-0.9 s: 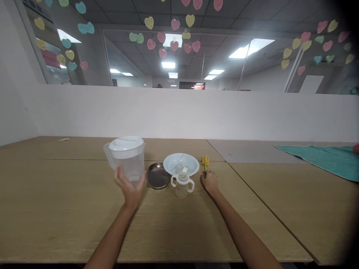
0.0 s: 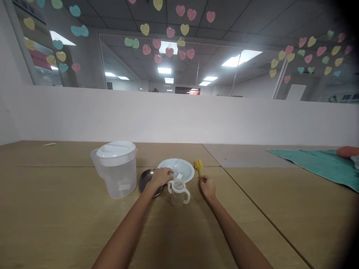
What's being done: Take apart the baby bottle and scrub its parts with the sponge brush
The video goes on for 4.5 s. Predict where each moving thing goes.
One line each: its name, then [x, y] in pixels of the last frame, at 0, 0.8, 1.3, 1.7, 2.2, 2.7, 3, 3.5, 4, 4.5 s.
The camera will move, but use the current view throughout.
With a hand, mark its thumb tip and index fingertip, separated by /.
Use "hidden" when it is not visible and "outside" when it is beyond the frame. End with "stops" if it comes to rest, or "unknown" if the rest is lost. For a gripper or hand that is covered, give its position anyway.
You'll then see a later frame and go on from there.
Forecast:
yellow sponge brush with green handle: [200, 170] [200, 168] [199, 171] [200, 153] [188, 160] [170, 183] [173, 174] [178, 169] [176, 174] [178, 173]
bottle straw with white weighted end: hidden [168, 169] [163, 175] [163, 176] [164, 179] [163, 177] [162, 175] [161, 173] [160, 170] [159, 170]
left hand: [173, 177]/[174, 174] [169, 164]/[170, 167] [167, 177]/[167, 171] [166, 174]/[166, 172] [168, 176]/[168, 174] [169, 179]/[170, 177] [167, 177]/[168, 178] [164, 174]/[165, 171] [162, 172]/[162, 170] [162, 173]/[161, 170]
right hand: [202, 179]/[199, 177] [203, 178]/[200, 177] [207, 179]/[205, 174] [208, 171]/[207, 163] [195, 180]/[193, 174] [181, 188]/[181, 185] [186, 181]/[183, 181] [190, 175]/[188, 175] stops

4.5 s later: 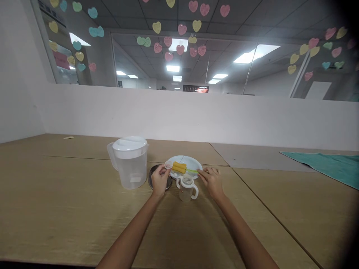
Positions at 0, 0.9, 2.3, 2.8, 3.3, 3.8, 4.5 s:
yellow sponge brush with green handle: [186, 170] [187, 168] [195, 161] [190, 169] [190, 169] [193, 164] [191, 170]
bottle straw with white weighted end: [168, 165] [166, 165] hidden hidden [153, 181] stops
left hand: [171, 168]/[169, 166] [170, 167]/[167, 166] [160, 176]/[162, 173] [166, 174]/[169, 170] [174, 176]/[176, 170] stops
right hand: [199, 173]/[196, 171] [200, 173]/[198, 170] [207, 171]/[204, 166] [207, 177]/[199, 171] [206, 176]/[199, 171] [210, 176]/[202, 169] [208, 174]/[202, 172]

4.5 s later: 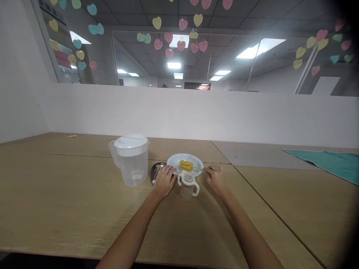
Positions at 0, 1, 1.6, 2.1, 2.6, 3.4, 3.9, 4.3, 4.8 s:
yellow sponge brush with green handle: [192, 167] [192, 167] [193, 166] [192, 165] [191, 163] [182, 169] [182, 164] [188, 158] [190, 157]
left hand: [176, 175]/[177, 170] [177, 175]/[177, 170] [176, 175]/[177, 170] [176, 175]/[177, 170] [177, 175]/[176, 166] [170, 168]/[169, 162] [171, 168]/[168, 158] [166, 167]/[163, 161] [163, 172]/[161, 164]
right hand: [209, 172]/[203, 170] [207, 176]/[202, 170] [205, 175]/[201, 171] [204, 174]/[199, 169] [207, 169]/[201, 166] [203, 174]/[197, 170] [204, 175]/[195, 168] [206, 170]/[201, 164] [207, 169]/[203, 164]

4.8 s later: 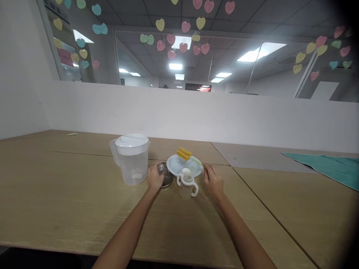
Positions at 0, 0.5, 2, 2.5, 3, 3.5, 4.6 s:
yellow sponge brush with green handle: [190, 158] [191, 158] [200, 159] [203, 157] [191, 163] [190, 171] [189, 167]
clear silicone nipple: hidden hidden hidden [187, 160] [171, 166] [174, 169] [169, 166]
right hand: [206, 170]/[202, 165] [207, 170]/[203, 165] [216, 170]/[211, 165] [220, 169]/[215, 164] [209, 177]/[203, 171] [211, 179]/[205, 177] [207, 175]/[204, 171]

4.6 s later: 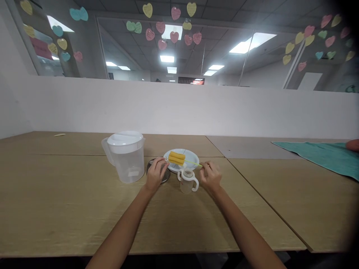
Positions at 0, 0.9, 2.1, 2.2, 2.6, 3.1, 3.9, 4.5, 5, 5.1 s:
yellow sponge brush with green handle: [185, 161] [196, 160] [187, 165] [187, 165] [187, 163] [187, 164] [185, 164] [185, 163] [190, 153] [183, 159]
white bottle screw ring: [183, 166] [183, 166] [175, 165] [174, 165] [174, 164] [174, 164] [171, 163] [173, 162] [168, 161] [168, 164]
left hand: [166, 165]/[167, 163] [160, 170]/[165, 166] [172, 170]/[174, 162] [172, 169]/[173, 161] [174, 169]/[173, 160] [172, 168]/[173, 159] [169, 165]/[170, 159] [172, 167]/[172, 158] [169, 167]/[164, 154] [169, 167]/[165, 155]
right hand: [203, 168]/[200, 165] [210, 164]/[206, 159] [206, 167]/[199, 164] [207, 167]/[199, 163] [207, 166]/[199, 162] [208, 167]/[200, 162] [202, 162]/[199, 162] [201, 162]/[199, 163] [202, 160]/[202, 159] [199, 161]/[199, 161]

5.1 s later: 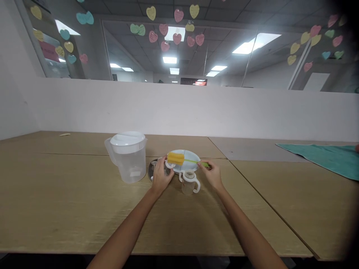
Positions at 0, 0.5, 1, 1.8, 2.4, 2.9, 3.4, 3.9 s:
yellow sponge brush with green handle: [185, 160] [185, 162] [183, 165] [204, 155] [201, 157] [201, 156] [201, 155] [203, 153]
white bottle screw ring: [170, 164] [169, 163] [167, 162] [164, 170] [165, 174] stops
left hand: [171, 168]/[167, 156] [170, 168]/[167, 156] [165, 164]/[167, 158] [167, 167]/[161, 168] [168, 174]/[165, 166] [167, 170]/[166, 167] [191, 187]/[186, 171] [196, 196]/[193, 178]
right hand: [201, 162]/[201, 162] [199, 165]/[199, 165] [198, 167]/[198, 171] [213, 159]/[214, 168] stops

